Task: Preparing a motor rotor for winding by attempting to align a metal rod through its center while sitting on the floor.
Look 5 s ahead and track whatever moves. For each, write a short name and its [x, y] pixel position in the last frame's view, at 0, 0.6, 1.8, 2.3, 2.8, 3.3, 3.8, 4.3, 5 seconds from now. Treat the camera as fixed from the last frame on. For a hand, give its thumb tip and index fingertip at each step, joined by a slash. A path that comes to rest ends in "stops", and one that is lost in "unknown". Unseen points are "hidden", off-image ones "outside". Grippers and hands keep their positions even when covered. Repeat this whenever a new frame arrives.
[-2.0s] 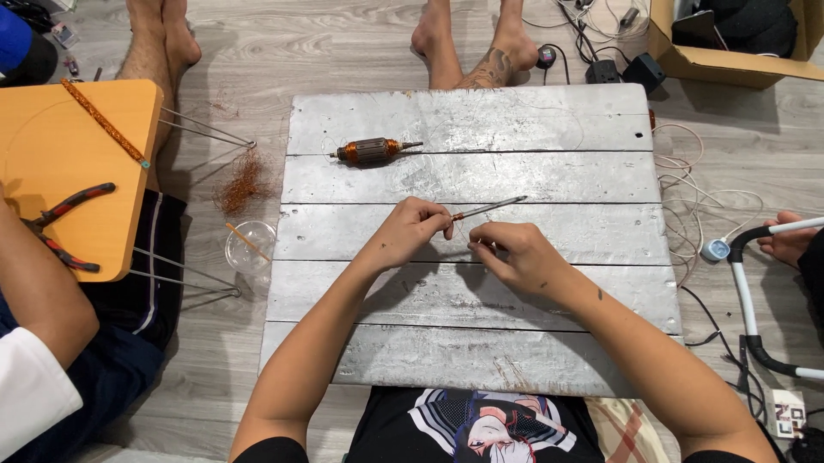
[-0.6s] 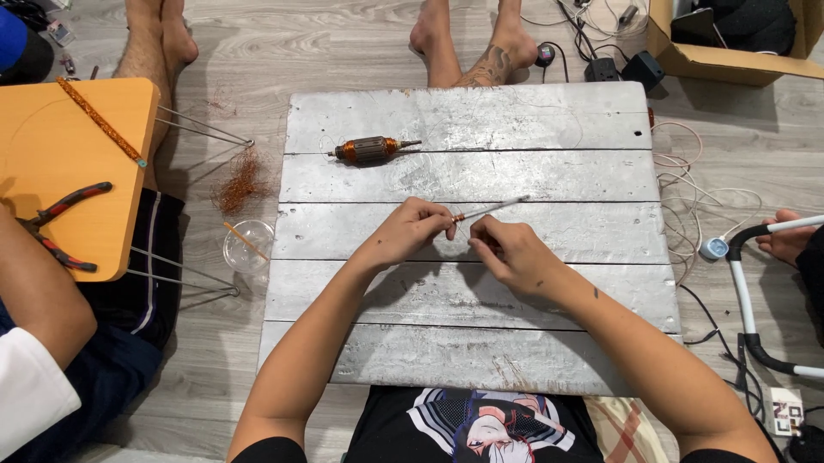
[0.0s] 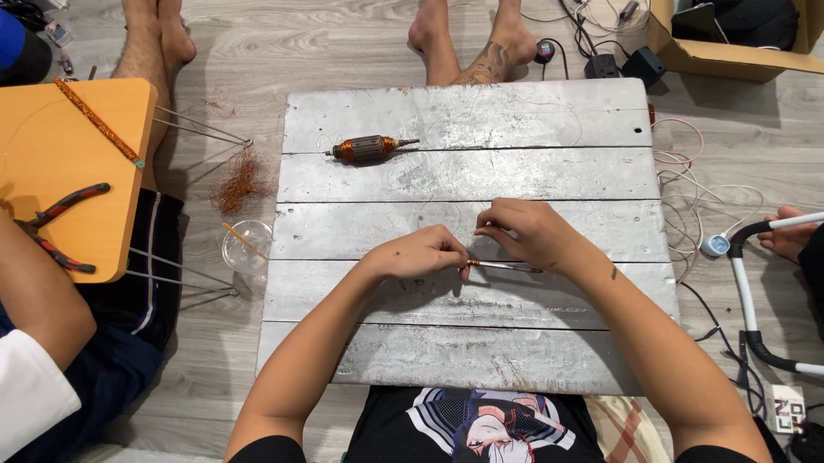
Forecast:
thin metal rod with copper wire coil: [474, 262] [463, 224] [475, 246] [460, 212] [473, 266] [452, 206] [460, 228] [464, 230] [457, 207]
left hand: [460, 260]/[461, 283] [453, 229]/[457, 250] [462, 250]/[469, 266] [450, 219]/[453, 235] [462, 267]/[461, 284] [438, 213]/[441, 231] [451, 232]/[454, 249] [448, 231]/[456, 249] [448, 215]/[446, 234]
right hand: [481, 226]/[481, 224] [474, 239]/[472, 235] [485, 232]/[482, 231] [476, 245]/[472, 238] [485, 224]/[480, 222] [472, 244]/[474, 245] [474, 237]/[471, 239] [473, 239]/[473, 239] [476, 235]/[481, 238]

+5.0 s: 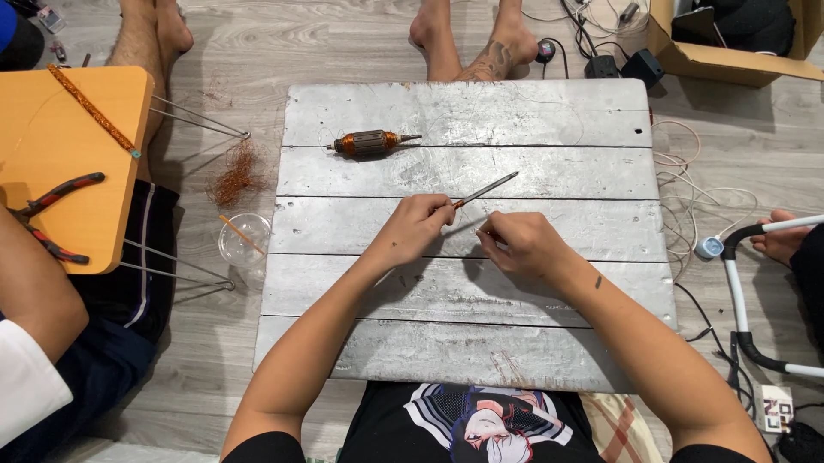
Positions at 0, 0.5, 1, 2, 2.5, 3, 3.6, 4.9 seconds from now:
thin metal rod with copper wire coil: [461, 203] [480, 269] [464, 203] [452, 190] [472, 224] [478, 243] [466, 196] [477, 207]
left hand: [452, 212]/[449, 231] [468, 266]/[461, 284] [457, 212]/[457, 229] [447, 198]/[449, 216] [461, 226]/[463, 242] [468, 249]/[471, 265] [457, 203]/[462, 221] [466, 212]/[465, 235]
right hand: [478, 233]/[484, 235] [485, 232]/[488, 233] [483, 232]/[483, 232] [476, 233]/[481, 232] [486, 217]/[486, 223] [487, 234]/[479, 233] [492, 223]/[492, 223] [497, 226]/[498, 228]

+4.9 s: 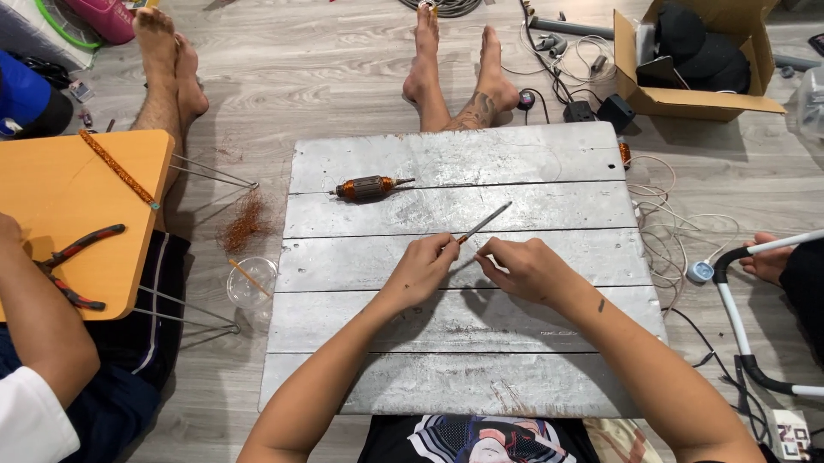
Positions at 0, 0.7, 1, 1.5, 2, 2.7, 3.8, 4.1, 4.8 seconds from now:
left hand: [454, 243]/[454, 264] [458, 237]/[451, 260] [460, 245]/[447, 265] [458, 256]/[461, 273] [453, 253]/[455, 262] [464, 252]/[463, 262] [465, 244]/[473, 261] [465, 242]/[470, 263] [471, 245]/[477, 253]
right hand: [483, 255]/[484, 256] [477, 260]/[473, 258] [480, 254]/[477, 257] [480, 253]/[466, 253] [479, 251]/[463, 239] [482, 252]/[467, 237] [482, 250]/[473, 238] [479, 252]/[469, 240] [480, 244]/[476, 243]

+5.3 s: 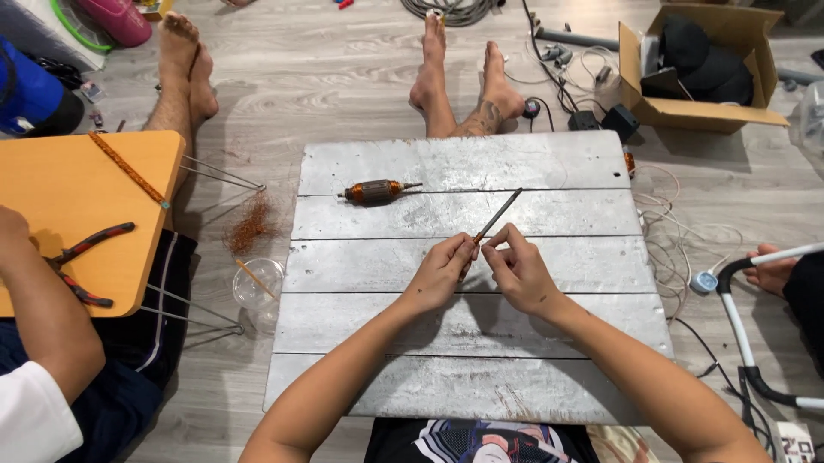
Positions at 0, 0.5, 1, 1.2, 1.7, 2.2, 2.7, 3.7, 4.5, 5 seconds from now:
thin metal rod with copper wire coil: [478, 238] [479, 253] [490, 306] [490, 309] [467, 237] [481, 298] [467, 250] [472, 290] [471, 276] [469, 246]
left hand: [468, 239]/[476, 261] [473, 251]/[460, 276] [489, 303]/[465, 322] [481, 306]/[473, 320] [463, 242]/[470, 260] [470, 292]/[466, 316] [458, 254]/[462, 271] [464, 286]/[462, 305] [465, 282]/[465, 292] [463, 252]/[473, 259]
right hand: [488, 249]/[486, 250] [487, 258]/[485, 264] [493, 282]/[494, 292] [492, 281]/[493, 283] [485, 261]/[481, 259] [483, 269]/[485, 274] [480, 268]/[481, 267] [476, 276]/[478, 282] [479, 269]/[477, 270] [479, 255]/[480, 253]

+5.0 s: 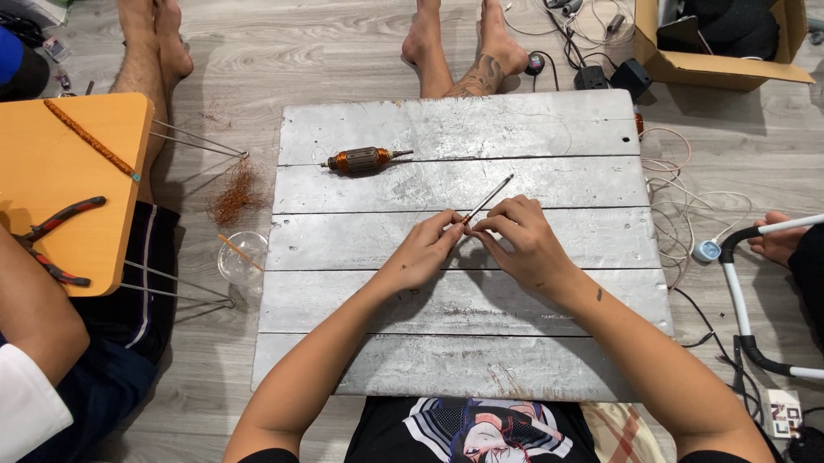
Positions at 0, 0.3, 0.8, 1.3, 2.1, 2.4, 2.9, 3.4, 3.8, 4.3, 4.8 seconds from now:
left hand: [459, 227]/[470, 234] [456, 221]/[469, 233] [466, 229]/[474, 226] [469, 225]/[471, 218] [469, 230]/[472, 219] [471, 229]/[476, 218] [471, 229]/[475, 216] [469, 226]/[471, 213] [470, 226]/[472, 213] [475, 229]/[477, 221] [474, 226]/[468, 220]

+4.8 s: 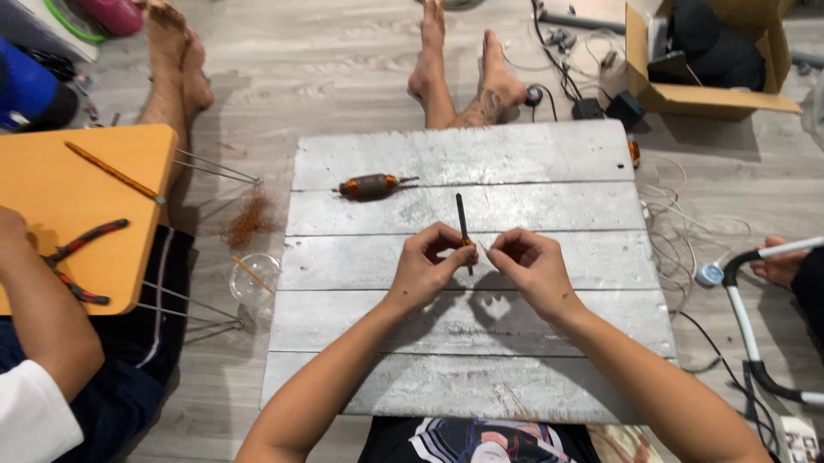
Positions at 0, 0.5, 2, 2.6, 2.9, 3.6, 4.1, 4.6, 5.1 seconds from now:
thin metal rod with copper wire coil: [465, 238] [463, 235] [476, 252] [472, 242] [478, 248] [469, 242] [469, 239] [473, 242] [475, 244]
right hand: [487, 255]/[490, 253] [486, 255]/[489, 255] [492, 248]/[493, 243] [494, 251]/[486, 250] [487, 251]/[486, 258] [495, 248]/[496, 251] [499, 246]/[499, 237] [487, 252]/[484, 253] [484, 257]/[483, 269]

